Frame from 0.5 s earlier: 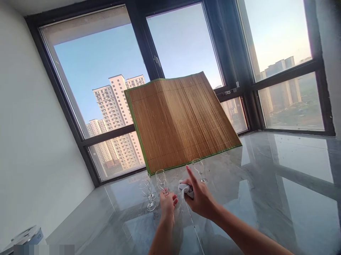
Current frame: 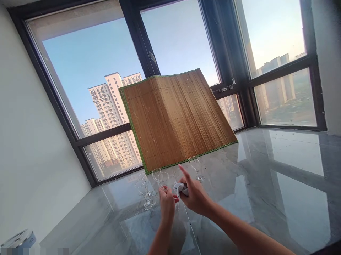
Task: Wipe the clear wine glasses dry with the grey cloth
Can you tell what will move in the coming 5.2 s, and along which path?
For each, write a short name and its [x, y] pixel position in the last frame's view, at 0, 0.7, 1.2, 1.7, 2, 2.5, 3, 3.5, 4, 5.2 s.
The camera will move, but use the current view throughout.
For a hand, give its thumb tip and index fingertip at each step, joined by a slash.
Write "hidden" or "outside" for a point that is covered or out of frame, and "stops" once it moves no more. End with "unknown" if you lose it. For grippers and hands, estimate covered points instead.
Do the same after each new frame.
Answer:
grey cloth: [180, 189] [188, 176] [186, 184] [188, 187] [187, 186] [186, 187] [187, 188] [185, 192] [186, 180] [205, 158]
clear wine glass: [164, 185] [173, 183] [173, 186] [173, 186] [172, 186] [172, 187] [173, 186] [173, 190] [164, 185] [173, 185]
left hand: [169, 187]/[168, 188] [170, 192]/[172, 187] [168, 193]/[172, 186] [168, 192]/[170, 186] [166, 193]/[169, 186] [169, 194]/[172, 187] [167, 192]/[170, 186] [168, 194]/[173, 190] [173, 187]/[171, 185] [179, 187]/[177, 189]
right hand: [182, 193]/[180, 166] [185, 180]/[186, 164] [181, 179]/[181, 172] [183, 183]/[185, 171] [182, 185]/[181, 169] [184, 186]/[179, 173] [184, 186]/[180, 172] [186, 190]/[178, 178] [187, 180]/[186, 166] [205, 156]/[210, 147]

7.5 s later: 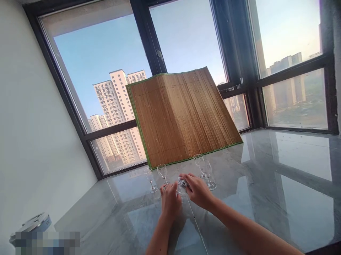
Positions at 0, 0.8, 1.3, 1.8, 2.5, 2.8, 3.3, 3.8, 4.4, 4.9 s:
grey cloth: [183, 183] [187, 187] [197, 168] [194, 170] [185, 187] [186, 188] [181, 186] [192, 174] [191, 180] [187, 189]
clear wine glass: [176, 187] [178, 186] [186, 170] [187, 169] [189, 167] stops
clear wine glass: [150, 181] [150, 181] [150, 181] [150, 181] [149, 179] [141, 179] [172, 182] [180, 179] [172, 178] [163, 178]
left hand: [175, 195]/[180, 186] [173, 191]/[176, 181] [194, 178]/[189, 173] unknown
right hand: [188, 186]/[179, 178] [186, 184]/[182, 172] [199, 168]/[202, 154] [195, 172]/[193, 161] [188, 189]/[180, 177] [189, 190]/[180, 178] [185, 189]/[177, 180] [193, 176]/[188, 166] [189, 176]/[188, 165] [184, 185]/[183, 174]

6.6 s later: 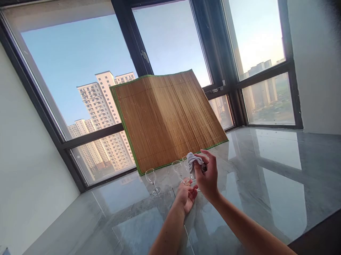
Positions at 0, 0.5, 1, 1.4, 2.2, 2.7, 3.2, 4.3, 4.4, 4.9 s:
grey cloth: [195, 163] [185, 172] [177, 183] [170, 194] [175, 191] [176, 186] [184, 174] [208, 159] stops
clear wine glass: [152, 181] [152, 181] [152, 181] [159, 189] [167, 190] [149, 187] [152, 185] [196, 197] stops
right hand: [197, 160]/[201, 152] [186, 173]/[187, 162] [178, 183]/[172, 176] [174, 196]/[165, 189] [178, 193]/[169, 175] [177, 185]/[173, 171] [185, 173]/[185, 163] [209, 158]/[211, 154] stops

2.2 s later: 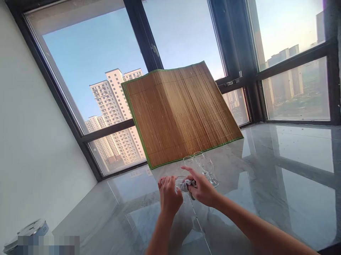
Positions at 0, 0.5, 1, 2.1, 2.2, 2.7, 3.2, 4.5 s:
grey cloth: [187, 185] [189, 180] [197, 169] [221, 156] [221, 157] [222, 158] [221, 159] [219, 159]
clear wine glass: [179, 183] [162, 179] [165, 178] [208, 192] [208, 194] [208, 194] [208, 194] [207, 191]
left hand: [176, 189]/[179, 181] [167, 180]/[168, 179] [175, 182]/[174, 180] [212, 196]/[207, 182] [202, 196]/[201, 183] [179, 191]/[183, 187] [188, 197]/[194, 193] [216, 214]/[218, 194]
right hand: [191, 187]/[181, 169] [190, 179]/[185, 166] [198, 168]/[199, 158] [223, 155]/[224, 151] [223, 156]/[224, 151] [222, 157]/[224, 153] [221, 158]/[223, 153] [219, 158]/[220, 154]

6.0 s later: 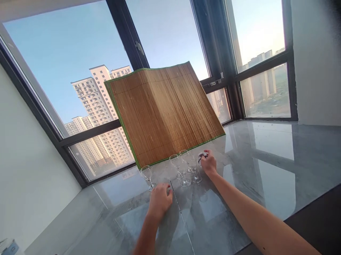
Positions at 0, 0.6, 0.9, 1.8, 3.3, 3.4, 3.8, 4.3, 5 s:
clear wine glass: [194, 170] [194, 170] [194, 170] [194, 170] [151, 199] stops
clear wine glass: [175, 166] [175, 166] [175, 166] [175, 166] [175, 166] [175, 166] [175, 166] [171, 168] [158, 173]
clear wine glass: [184, 174] [184, 175] [167, 181] [148, 186] stops
left hand: [170, 192]/[170, 189] [191, 196]/[190, 184] [176, 198]/[176, 192] [151, 201]/[154, 201] [154, 223]/[156, 209] [152, 223]/[155, 214] [188, 193]/[184, 182] [185, 182]/[179, 175] [172, 182]/[166, 179]

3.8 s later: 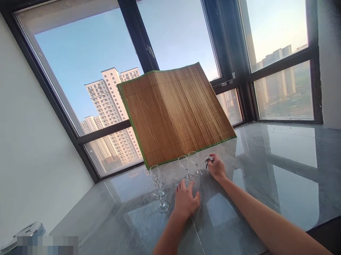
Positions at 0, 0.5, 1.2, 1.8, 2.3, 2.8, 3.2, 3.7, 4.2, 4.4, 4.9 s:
grey cloth: [209, 161] [208, 162] [208, 162] [203, 172] [195, 184] [197, 175] [196, 175] [194, 175] [192, 181] [191, 182] hidden
clear wine glass: [160, 198] [160, 198] [160, 198] [160, 198] [160, 198] [160, 198] [160, 198] [160, 198] [160, 198] [161, 198] [187, 178]
clear wine glass: [184, 167] [180, 169] [167, 173] stops
clear wine glass: [194, 163] [194, 163] [194, 163] [195, 164] [182, 172] [181, 173] [172, 178] [172, 182] stops
left hand: [197, 194]/[193, 183] [193, 183]/[187, 177] [180, 183]/[174, 180] [184, 189]/[178, 184] [190, 186]/[189, 176] [188, 189]/[187, 179] [186, 192]/[181, 185] [186, 203]/[180, 193] [155, 201]/[147, 195] [162, 200]/[159, 194] [184, 186]/[183, 177]
right hand: [210, 160]/[210, 156] [209, 161]/[208, 157] [209, 161]/[208, 157] [205, 169]/[199, 167] [193, 180]/[185, 179] [197, 172]/[191, 167] [197, 173]/[192, 163] [194, 173]/[189, 164] [191, 181]/[188, 168] [191, 183]/[187, 170] [196, 180]/[191, 165]

